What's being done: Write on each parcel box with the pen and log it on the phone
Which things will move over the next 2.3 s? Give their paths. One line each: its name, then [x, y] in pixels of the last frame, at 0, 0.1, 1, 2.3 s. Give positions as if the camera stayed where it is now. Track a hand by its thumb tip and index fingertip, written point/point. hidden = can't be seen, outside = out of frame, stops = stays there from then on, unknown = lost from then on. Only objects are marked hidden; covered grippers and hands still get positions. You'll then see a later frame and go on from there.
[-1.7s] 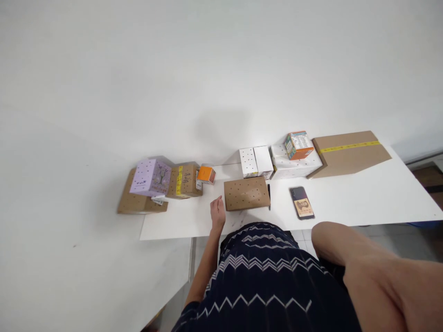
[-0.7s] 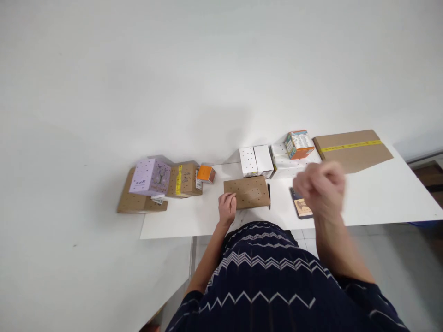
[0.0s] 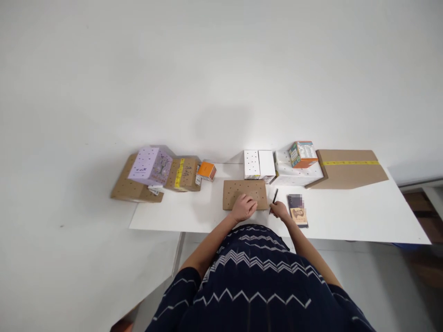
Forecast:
black pen: [274, 200] [284, 198] [273, 192] [273, 201]
right hand: [271, 205]/[272, 208] [277, 202]/[276, 204] [263, 187]/[264, 187] [269, 207]/[272, 208]

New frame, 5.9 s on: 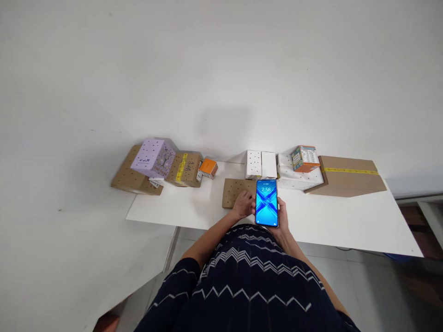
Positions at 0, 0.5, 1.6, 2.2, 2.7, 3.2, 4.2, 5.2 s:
flat brown dotted cardboard box: [243, 194] [232, 201] [172, 199] stops
black pen: hidden [273, 206] [273, 206] [273, 206] [273, 204] [270, 207] [275, 198] [259, 209]
smartphone: [267, 202] [295, 214] stops
white dotted box with avocado print: [254, 164] [254, 164] [254, 164] [252, 165] [249, 168] [244, 184] [248, 190] [239, 202]
left hand: [255, 204]/[255, 201] [248, 214]/[249, 199] [189, 204]/[194, 200] [260, 179]/[257, 167] [252, 181]/[253, 173] [240, 198]/[229, 180] [237, 201]/[236, 183] [228, 191]/[226, 193]
right hand: [274, 196]/[259, 194] [291, 213]/[298, 209] [290, 215]/[297, 209] [292, 215]/[297, 211] [274, 208]/[277, 207] [272, 213]/[272, 212] [271, 199]/[268, 193] [252, 210]/[252, 208]

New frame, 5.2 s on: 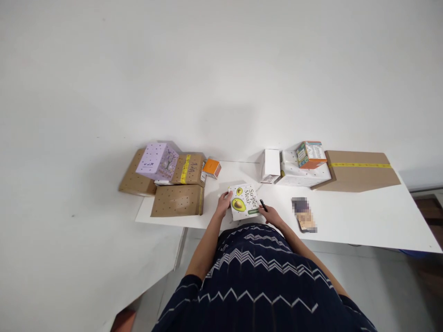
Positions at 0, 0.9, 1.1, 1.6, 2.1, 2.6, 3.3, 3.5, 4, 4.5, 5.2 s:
black pen: [264, 207] [272, 205] [268, 201] [272, 195] [274, 193] [281, 200] [285, 189] [277, 187] [266, 189] [267, 188] [263, 192]
white dotted box with avocado print: [244, 201] [248, 196] [249, 196] [249, 190] [252, 193] [254, 194] [254, 193] [253, 192] stops
left hand: [233, 190]/[230, 192] [238, 192]/[230, 188] [237, 191]/[236, 188] [237, 187]/[234, 183] [243, 192]/[243, 190] [245, 193]/[242, 188] [242, 189]/[238, 181] [246, 191]/[241, 182] stops
right hand: [258, 209]/[258, 207] [264, 196]/[261, 199] [264, 193]/[261, 198] [264, 189]/[262, 191] [267, 190]/[267, 201] [271, 192]/[270, 195] [292, 178]/[273, 185] [272, 180]/[264, 183] [255, 186]/[253, 185] [257, 183]/[255, 183] [252, 189]/[251, 191]

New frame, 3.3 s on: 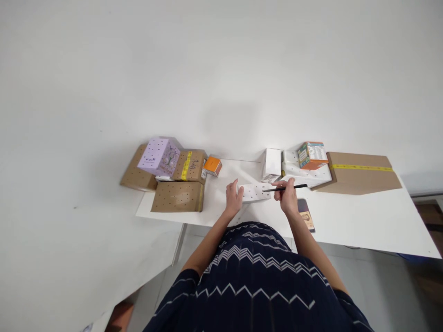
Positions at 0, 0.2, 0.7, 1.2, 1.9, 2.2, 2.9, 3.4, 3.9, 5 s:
black pen: [285, 188] [277, 186] [266, 189] [267, 188] [263, 191] [262, 191] [260, 191] [265, 189] [282, 202] [264, 208]
right hand: [292, 178]/[272, 184] [272, 179]/[264, 182] [255, 184]/[253, 184] [257, 182]/[255, 181] [252, 188]/[251, 190] [252, 189]/[250, 191] [252, 189]/[249, 191] [254, 187]/[252, 190] [277, 205]/[278, 210] [293, 210]/[301, 206]

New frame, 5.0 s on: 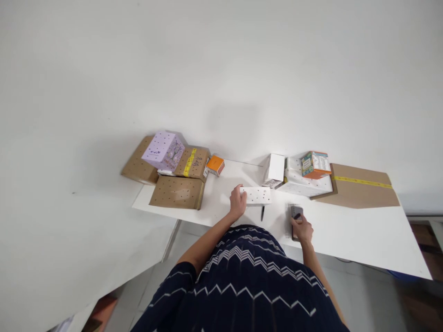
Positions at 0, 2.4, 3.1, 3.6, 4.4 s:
smartphone: [296, 221] [262, 212] [289, 221] stops
white dotted box with avocado print: [255, 196] hidden [255, 196] [255, 195] [227, 160]
right hand: [291, 217]/[299, 215] [268, 201]/[251, 199] [285, 220]/[292, 212] [280, 214]/[285, 209] [270, 218]/[269, 216]

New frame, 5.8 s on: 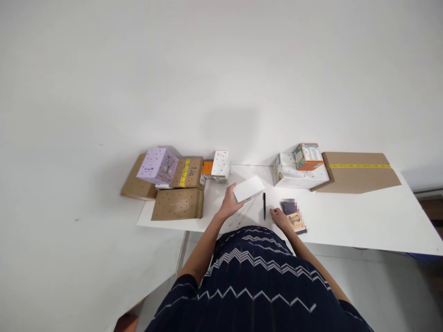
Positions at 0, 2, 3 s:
black pen: [264, 206] [270, 191] [284, 180]
left hand: [243, 202]/[236, 183] [232, 186]/[239, 190] [245, 199]/[235, 183]
right hand: [271, 209]/[272, 213] [268, 197]/[270, 200] [279, 186]/[280, 190]

